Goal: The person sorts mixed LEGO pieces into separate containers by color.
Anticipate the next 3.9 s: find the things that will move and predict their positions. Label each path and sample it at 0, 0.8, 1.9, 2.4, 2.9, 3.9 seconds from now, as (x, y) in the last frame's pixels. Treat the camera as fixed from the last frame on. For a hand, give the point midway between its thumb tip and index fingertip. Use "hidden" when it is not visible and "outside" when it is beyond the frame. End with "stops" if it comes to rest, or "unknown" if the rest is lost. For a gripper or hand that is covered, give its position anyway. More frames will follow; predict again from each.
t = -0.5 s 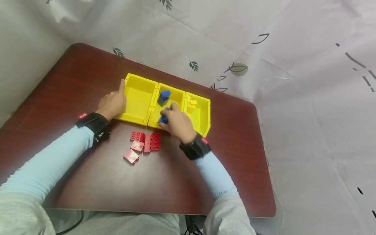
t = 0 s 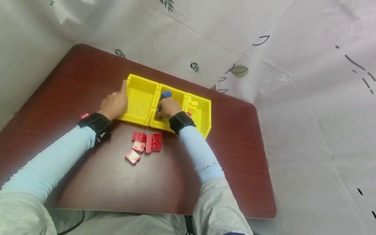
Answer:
square blue LEGO brick: hidden hidden (194, 146) (193, 147) (193, 146) (164, 102)
right hand: (156, 113) (156, 113) (191, 131) (193, 147) (192, 146) (162, 102)

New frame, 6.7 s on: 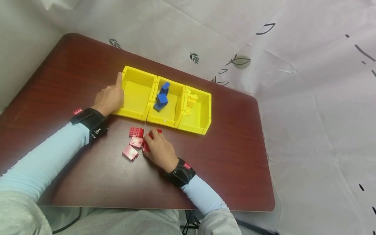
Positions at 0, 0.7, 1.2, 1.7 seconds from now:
long red LEGO brick: (146, 146) (147, 155) (144, 146) (134, 89)
right hand: (143, 147) (144, 156) (140, 146) (131, 91)

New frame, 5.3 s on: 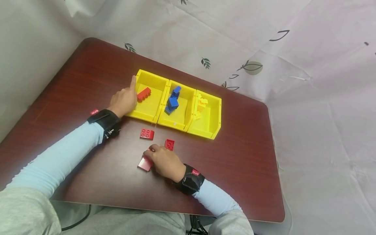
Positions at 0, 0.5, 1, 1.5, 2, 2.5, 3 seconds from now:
square red LEGO brick: (152, 150) (148, 150) (147, 83) (143, 79) hidden hidden hidden
right hand: (147, 162) (146, 152) (144, 86) (140, 85) (138, 87) stops

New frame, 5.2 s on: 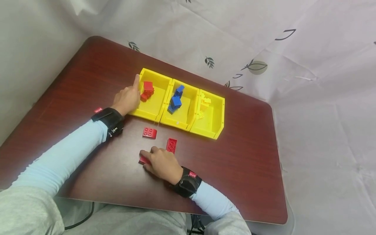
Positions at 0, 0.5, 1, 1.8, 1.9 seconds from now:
square red LEGO brick: (144, 160) (153, 95) (146, 78) stops
right hand: (141, 160) (146, 97) (144, 77) stops

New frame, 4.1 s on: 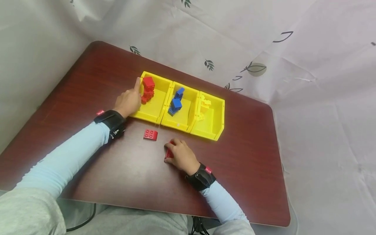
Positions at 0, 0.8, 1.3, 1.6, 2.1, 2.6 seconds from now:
long red LEGO brick: hidden (160, 139) (146, 97) (145, 90) (147, 90) (146, 87)

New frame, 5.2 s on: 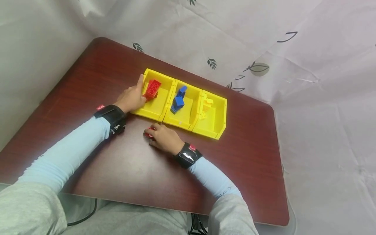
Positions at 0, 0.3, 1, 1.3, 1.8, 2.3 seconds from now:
square red LEGO brick: (152, 133) (153, 135) (152, 134) (149, 109) (153, 75) (153, 75)
right hand: (146, 138) (149, 140) (149, 134) (145, 111) (148, 88) (149, 86)

